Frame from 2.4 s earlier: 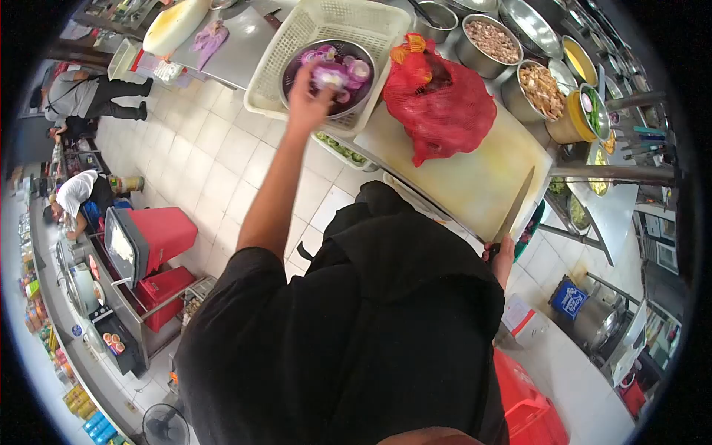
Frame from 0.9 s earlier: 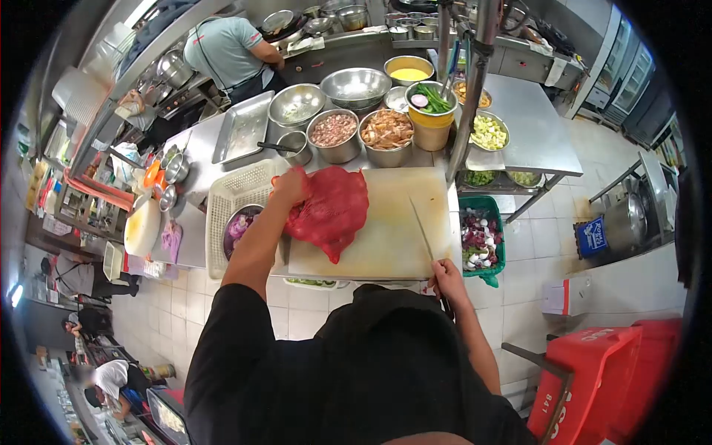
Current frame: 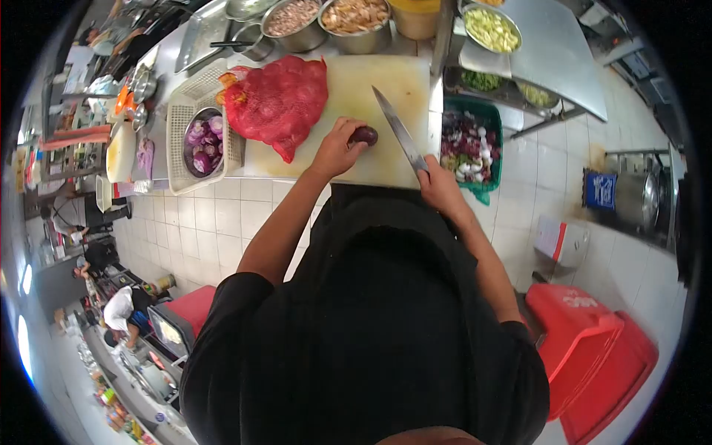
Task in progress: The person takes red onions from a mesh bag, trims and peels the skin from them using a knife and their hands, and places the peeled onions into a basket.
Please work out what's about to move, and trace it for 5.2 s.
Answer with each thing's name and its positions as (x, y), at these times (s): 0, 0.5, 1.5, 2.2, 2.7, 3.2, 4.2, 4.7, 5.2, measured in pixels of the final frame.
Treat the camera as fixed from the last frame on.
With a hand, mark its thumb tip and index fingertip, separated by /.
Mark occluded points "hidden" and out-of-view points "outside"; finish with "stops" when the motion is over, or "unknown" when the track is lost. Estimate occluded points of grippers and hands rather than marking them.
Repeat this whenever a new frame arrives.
long kitchen knife with black handle: (404, 138) (401, 142) (390, 151) (378, 136) (384, 136) (396, 150) (384, 145) (379, 142) (372, 134)
left hand: (364, 144)/(363, 124) (367, 140)/(369, 124) (368, 143)/(365, 128) (369, 144)/(366, 129) (359, 150)/(358, 136) (356, 137)/(347, 126) (358, 126)/(353, 123) stops
right hand: (422, 171)/(427, 167) (420, 180)/(426, 177) (418, 194)/(418, 186) (400, 172)/(400, 166) (405, 169)/(406, 165) (415, 182)/(418, 180) (412, 190)/(412, 180) (407, 186)/(407, 177) (399, 176)/(399, 168)

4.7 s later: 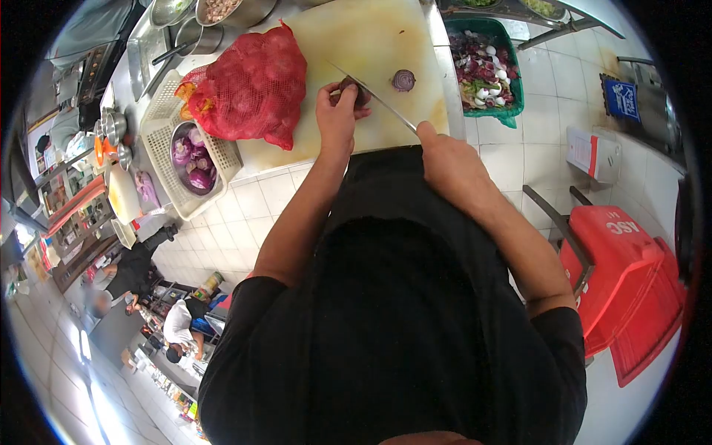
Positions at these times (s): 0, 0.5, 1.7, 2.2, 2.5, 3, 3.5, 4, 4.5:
long kitchen knife with black handle: (386, 106) (375, 99) (374, 81) (386, 84) (403, 77) (390, 67) (382, 72) (395, 75) (388, 84)
red onion: (354, 93) (354, 94) (356, 94) (343, 104) (350, 107) (361, 102) (357, 106) (376, 114) (383, 123)
left hand: (352, 86)/(344, 85) (350, 85)/(344, 85) (350, 90)/(341, 83) (326, 107)/(332, 90) (335, 108)/(339, 92) (343, 101)/(355, 87) (336, 106)/(357, 92) (355, 108)/(381, 104) (368, 118)/(388, 115)
right hand: (435, 153)/(433, 141) (422, 142)/(420, 133) (405, 116)/(403, 108) (411, 116)/(412, 108) (436, 101)/(418, 130) (419, 90)/(400, 101) (429, 103)/(389, 92) (437, 106)/(388, 100) (428, 102)/(397, 114)

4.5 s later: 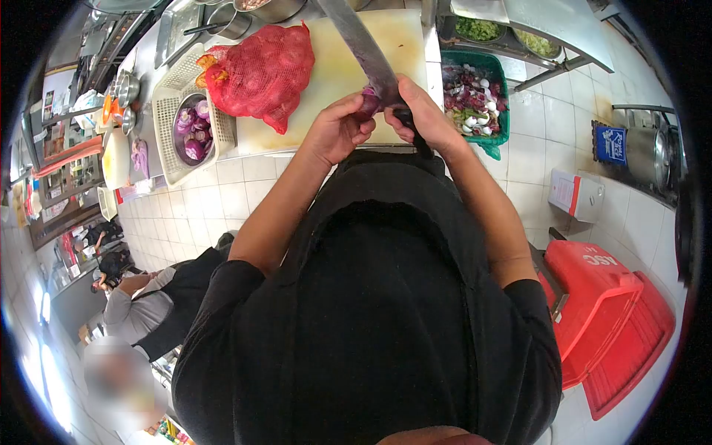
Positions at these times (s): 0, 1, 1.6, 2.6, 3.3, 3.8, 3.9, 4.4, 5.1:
long kitchen knife with black handle: (375, 65) (364, 79) (373, 77) (383, 67) (375, 71) (368, 65) (362, 70) stops
left hand: (356, 95)/(373, 98) (364, 108)/(380, 109) (364, 108)/(379, 105) (368, 97)/(377, 84) (359, 105)/(362, 94) (356, 101)/(367, 91) (353, 98)/(366, 88) (363, 111)/(356, 90) (365, 115)/(362, 92)
right hand: (404, 77)/(380, 94) (389, 79)/(388, 112) (396, 83)/(388, 118) (409, 85)/(405, 115) (400, 82)/(393, 110) (395, 81)/(386, 98) (392, 84)/(380, 99) (392, 81)/(384, 98) (390, 81)/(395, 112)

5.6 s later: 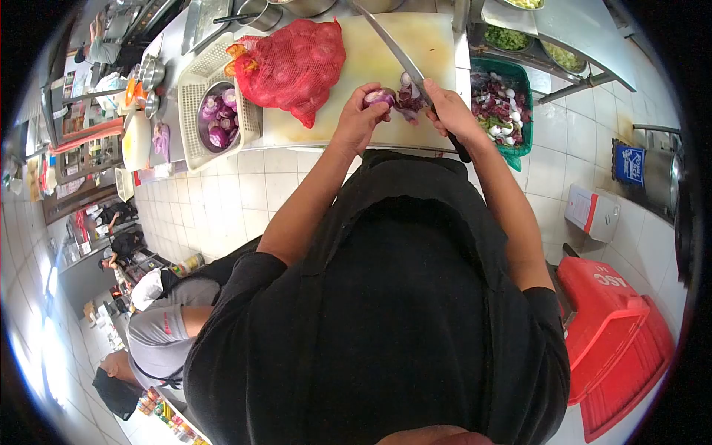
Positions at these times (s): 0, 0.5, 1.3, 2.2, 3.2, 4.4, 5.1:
long kitchen knife with black handle: (408, 67) (385, 75) (392, 72) (378, 73) (349, 96) (351, 105) (400, 72)
left hand: (386, 104)/(380, 87) (399, 114)/(383, 87) (385, 100)/(377, 84) (372, 95)/(385, 90) (385, 111)/(375, 87) stops
right hand: (426, 80)/(426, 109) (409, 87)/(400, 111) (418, 82)/(412, 119) (405, 95)/(403, 111) (389, 122)/(395, 98) (385, 128)/(391, 103) (413, 90)/(410, 98)

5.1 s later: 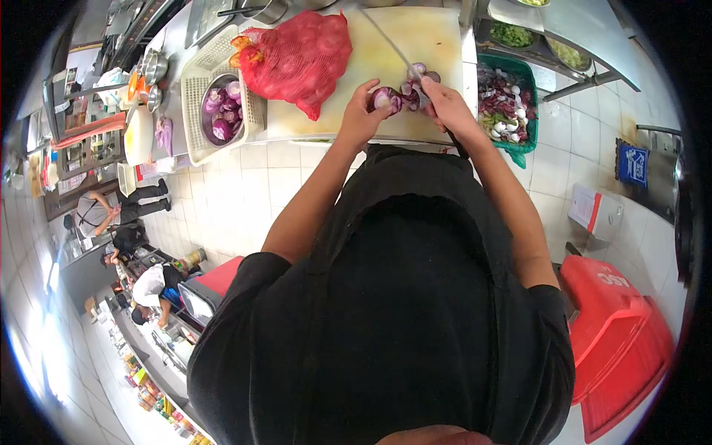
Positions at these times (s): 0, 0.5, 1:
long kitchen knife with black handle: (407, 65) (355, 87) (400, 67)
right hand: (421, 83)/(417, 91) (393, 113)/(402, 89) (416, 85)/(410, 100)

